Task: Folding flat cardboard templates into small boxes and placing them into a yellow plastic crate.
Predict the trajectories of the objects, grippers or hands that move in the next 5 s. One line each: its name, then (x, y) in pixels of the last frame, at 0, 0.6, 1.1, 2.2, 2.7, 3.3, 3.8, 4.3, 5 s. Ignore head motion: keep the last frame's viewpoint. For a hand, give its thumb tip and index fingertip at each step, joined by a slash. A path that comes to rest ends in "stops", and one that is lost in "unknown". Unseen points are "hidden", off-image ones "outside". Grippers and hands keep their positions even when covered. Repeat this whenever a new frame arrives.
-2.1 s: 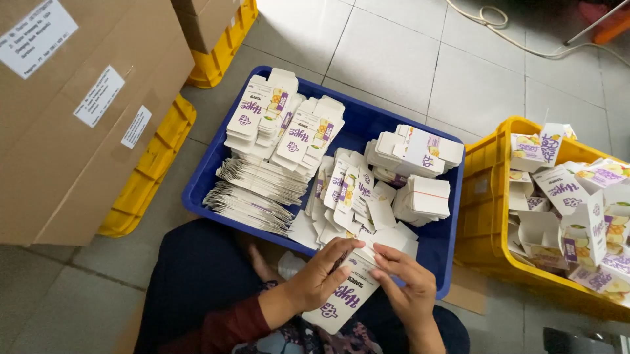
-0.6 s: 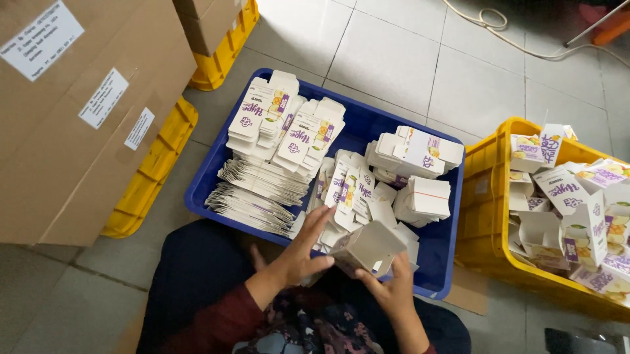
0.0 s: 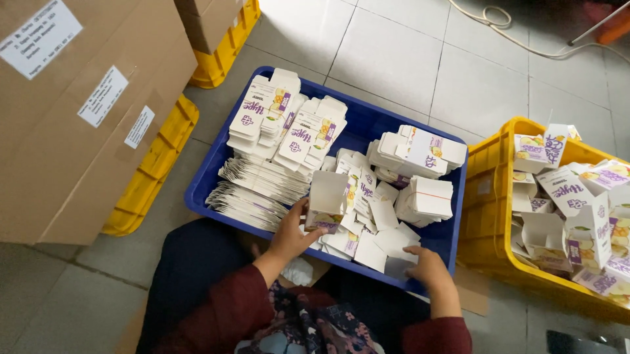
white and purple printed carton: (327, 204) (329, 205) (332, 206) (332, 209) (334, 213) (338, 228) (340, 228) (337, 231) (335, 237)
white cardboard insert: (396, 242) (394, 246) (385, 255) (376, 265) (392, 247) (360, 229) (349, 233) hidden hidden
left hand: (326, 231)/(309, 200) (327, 234)/(310, 203) (328, 235)/(311, 204) (329, 236)/(312, 204) (329, 242)/(313, 208) (328, 246)/(323, 214) (331, 248)/(326, 216) (329, 249)/(327, 217) (326, 253)/(328, 222)
right hand: (410, 274)/(404, 251) (408, 241)/(409, 235) (397, 246)/(398, 239) (376, 273)/(372, 256) (403, 243)/(395, 236) (366, 243)/(362, 221) (359, 246)/(346, 225) (356, 247)/(350, 237) (347, 256)/(344, 250)

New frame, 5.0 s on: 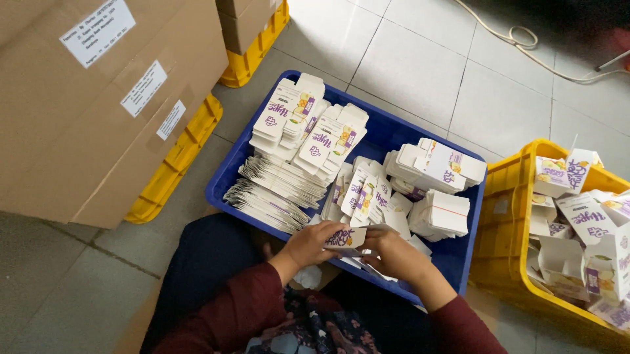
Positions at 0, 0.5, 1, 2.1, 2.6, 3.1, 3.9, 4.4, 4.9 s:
white and purple printed carton: (351, 241) (352, 236) (354, 236) (379, 219) hidden hidden hidden hidden hidden
white and purple printed carton: (360, 196) (360, 196) (360, 196) (360, 196) (360, 196) (360, 196) (362, 196) (384, 211) (365, 236)
left hand: (340, 256)/(345, 226) (340, 253)/(344, 223) (342, 256)/(342, 221) (341, 264)/(339, 207) (348, 259)/(344, 210) (350, 264)/(345, 216) (349, 264)/(347, 217) (347, 255)/(344, 210) (365, 254)/(343, 200)
right hand: (362, 261)/(360, 254) (352, 273)/(352, 244) (347, 266)/(365, 231) (379, 258)/(382, 242) unknown

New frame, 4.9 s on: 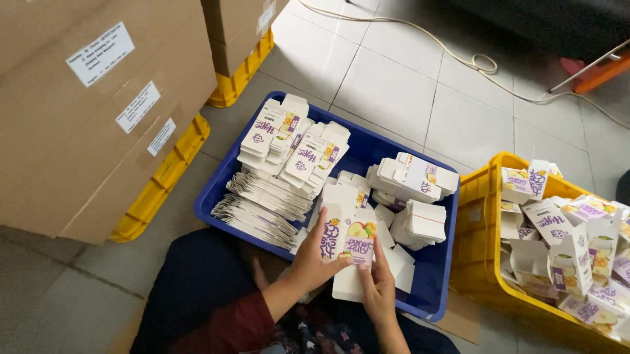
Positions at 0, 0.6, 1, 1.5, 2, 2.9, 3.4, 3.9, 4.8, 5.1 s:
white and purple printed carton: (348, 242) (341, 255) (352, 269) (363, 268) (358, 286) (353, 290) (347, 295) (347, 295) (347, 301) (349, 292)
left hand: (348, 261)/(326, 209) (329, 251)/(339, 231) (342, 261)/(351, 274) (341, 246)/(350, 279) (362, 279)/(363, 249) (362, 288)/(365, 255) (361, 288)/(360, 257) (361, 289)/(359, 252) (363, 285)/(369, 244) (362, 274)/(365, 239)
right hand: (362, 266)/(375, 237) (368, 279)/(361, 245) (364, 282)/(369, 251) (366, 286)/(387, 252) (372, 281)/(384, 258) (386, 274)/(393, 245) (385, 275)/(383, 260) (386, 278)/(382, 265) (386, 282)/(383, 269) (379, 275)/(380, 265)

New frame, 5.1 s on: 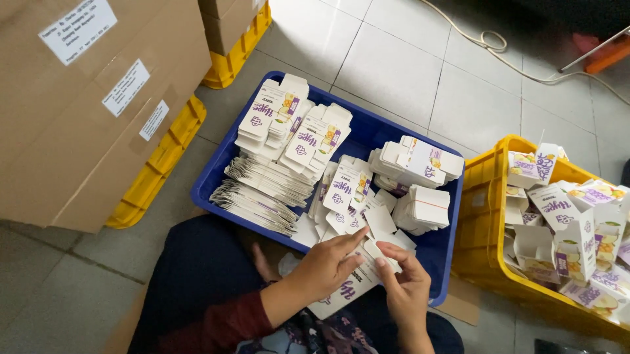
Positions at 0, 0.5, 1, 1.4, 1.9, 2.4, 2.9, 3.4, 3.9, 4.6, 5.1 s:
white and purple printed carton: (349, 280) (356, 265) (355, 260) (355, 259) (360, 258) (361, 260) (359, 260) (352, 262) (353, 263) (316, 201) (328, 213)
left hand: (363, 263)/(367, 227) (364, 281)/(359, 223) (364, 280)/(350, 213) (360, 282)/(347, 212) (368, 283)/(353, 214) (372, 288)/(355, 219) (365, 288)/(358, 227) (360, 294)/(344, 231) (335, 285)/(341, 219) (329, 230)/(305, 187) (332, 239)/(318, 196)
right hand: (380, 263)/(381, 253) (367, 267)/(369, 269) (358, 282)/(357, 258) (354, 281)/(354, 259) (358, 282)/(368, 268) (358, 286)/(361, 277) (338, 294)/(348, 260) (339, 310)/(381, 231) (376, 284)/(365, 241) (390, 245)/(402, 232) (368, 231)/(390, 228)

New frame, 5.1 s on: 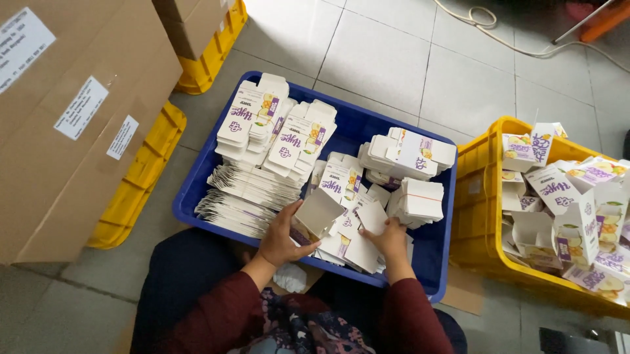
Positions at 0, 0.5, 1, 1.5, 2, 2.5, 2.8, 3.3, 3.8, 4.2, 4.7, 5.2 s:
white and purple printed carton: (315, 217) (318, 218) (318, 218) (321, 220) (316, 226) (312, 229) (312, 233) (314, 233) (316, 225) stops
white cardboard insert: (372, 217) (372, 221) (368, 230) (369, 230) (367, 265) (347, 242) (343, 243) (333, 242) (324, 232) (319, 229) hidden hidden
left hand: (321, 244)/(302, 201) (319, 246)/(305, 201) (320, 245)/(306, 201) (317, 242)/(306, 204) (312, 235)/(299, 206) (312, 236)/(301, 210) (313, 237)/(301, 208) stops
right hand: (362, 230)/(385, 224) (369, 229)/(382, 223) (384, 226)/(382, 216) (372, 241)/(380, 221) (370, 276)/(373, 245) (347, 262)/(345, 234) (330, 258)/(341, 227) (326, 259)/(333, 227) (321, 249)/(324, 221) (322, 243)/(318, 230) (319, 240)/(315, 224) (313, 249)/(316, 224)

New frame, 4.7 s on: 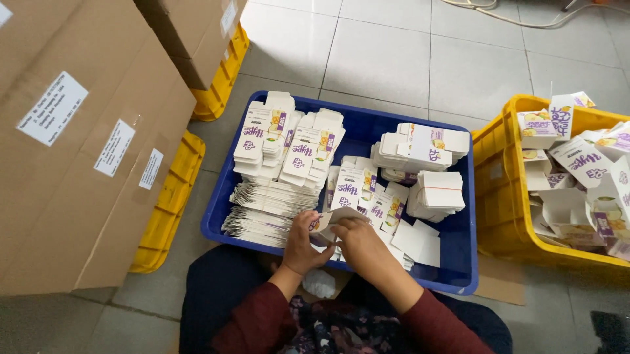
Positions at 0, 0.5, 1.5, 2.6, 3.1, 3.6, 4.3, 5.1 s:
white and purple printed carton: (333, 227) (333, 228) (333, 232) (481, 214) hidden hidden hidden hidden
white and purple printed carton: (355, 188) (355, 188) (355, 188) (355, 188) (355, 188) (355, 188) (352, 189) (350, 239)
left hand: (333, 242)/(317, 216) (336, 245)/(318, 219) (335, 257)/(323, 223) (335, 245)/(319, 211) (338, 246)/(322, 216) (339, 248)/(322, 216) (340, 253)/(322, 219) (313, 234)/(325, 213)
right hand: (338, 245)/(332, 230) (333, 255)/(333, 230) (334, 257)/(323, 239) (475, 252)/(481, 236) unknown

